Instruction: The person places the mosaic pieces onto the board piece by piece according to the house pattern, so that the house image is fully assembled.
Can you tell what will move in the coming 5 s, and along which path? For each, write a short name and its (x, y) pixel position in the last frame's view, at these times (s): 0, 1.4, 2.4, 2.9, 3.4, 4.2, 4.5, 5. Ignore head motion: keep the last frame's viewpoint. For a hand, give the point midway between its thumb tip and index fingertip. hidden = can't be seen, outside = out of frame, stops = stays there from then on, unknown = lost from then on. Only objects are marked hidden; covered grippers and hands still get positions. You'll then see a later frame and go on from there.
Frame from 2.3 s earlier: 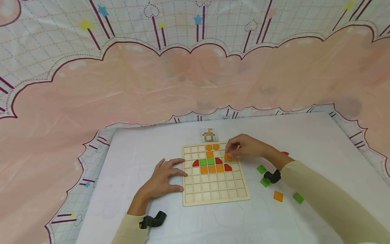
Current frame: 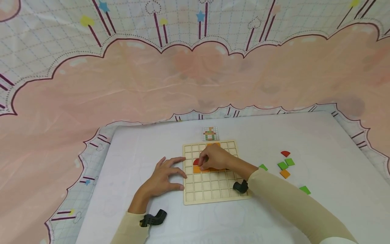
red quarter-circle tile: (285, 153) (285, 153) (284, 155) (255, 149) (222, 156) (191, 168) (188, 170) (188, 171)
right hand: (196, 168) (266, 149) (278, 156) (250, 150) (217, 156) (187, 165) (184, 167) (185, 170)

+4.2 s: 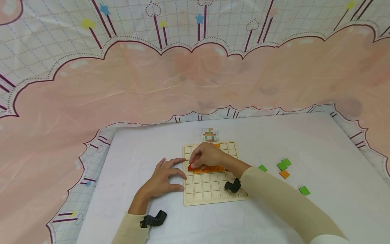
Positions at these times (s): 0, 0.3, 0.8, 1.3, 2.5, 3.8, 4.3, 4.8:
green square tile: (263, 168) (263, 168) (263, 168) (263, 168) (263, 168) (261, 167) (250, 167) (236, 168)
right hand: (187, 166) (184, 168) (185, 171) (188, 171) (227, 164) (257, 167) (246, 166) (232, 167)

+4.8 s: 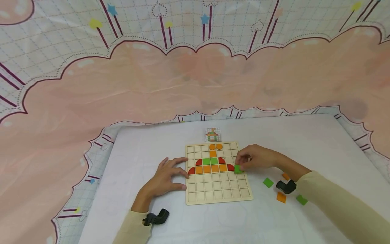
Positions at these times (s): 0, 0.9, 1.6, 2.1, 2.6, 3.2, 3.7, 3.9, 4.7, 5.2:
green square tile: (238, 169) (224, 175) stops
green square tile: (285, 167) (285, 167) (285, 167) (285, 167) (285, 167) (285, 167) (285, 166) (284, 165) (264, 159) (230, 160)
right hand: (234, 168) (220, 173) (220, 174) (227, 174) (248, 168) (272, 166) (279, 167) (277, 166) (259, 158) (226, 160)

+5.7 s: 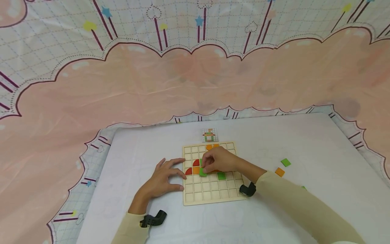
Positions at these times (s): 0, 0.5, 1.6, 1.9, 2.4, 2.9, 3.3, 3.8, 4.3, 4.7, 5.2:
green square tile: (203, 172) (197, 178) stops
green square tile: (286, 163) (286, 163) (286, 163) (286, 163) (286, 163) (286, 163) (286, 163) (286, 163) (283, 162) (263, 164) (239, 172)
right hand: (199, 170) (192, 176) (193, 178) (195, 178) (208, 168) (240, 158) (266, 158) (280, 163) (278, 161) (259, 163) (235, 171)

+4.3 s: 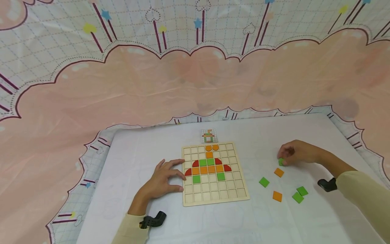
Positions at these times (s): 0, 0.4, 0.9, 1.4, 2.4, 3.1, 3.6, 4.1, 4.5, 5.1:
green square tile: (282, 162) (262, 164) (238, 173) (224, 181) (222, 185) stops
green square tile: (264, 182) (264, 182) (264, 182) (264, 182) (264, 182) (264, 182) (264, 182) (260, 176) (250, 170) (218, 175)
right hand: (277, 162) (258, 163) (234, 171) (220, 179) (219, 184) (240, 177) (258, 182) (254, 176) (245, 171) (213, 173)

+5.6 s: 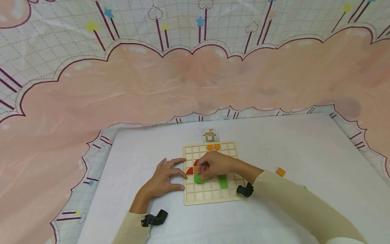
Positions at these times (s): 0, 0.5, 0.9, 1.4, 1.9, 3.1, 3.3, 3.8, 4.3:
green square tile: (200, 180) (197, 185) stops
green square tile: hidden (305, 190) (305, 190) (305, 190) (305, 190) (305, 190) (305, 190) (305, 191) (295, 174)
right hand: (196, 177) (193, 182) (194, 185) (194, 186) (200, 185) (265, 173) (274, 177) (297, 187) (291, 175)

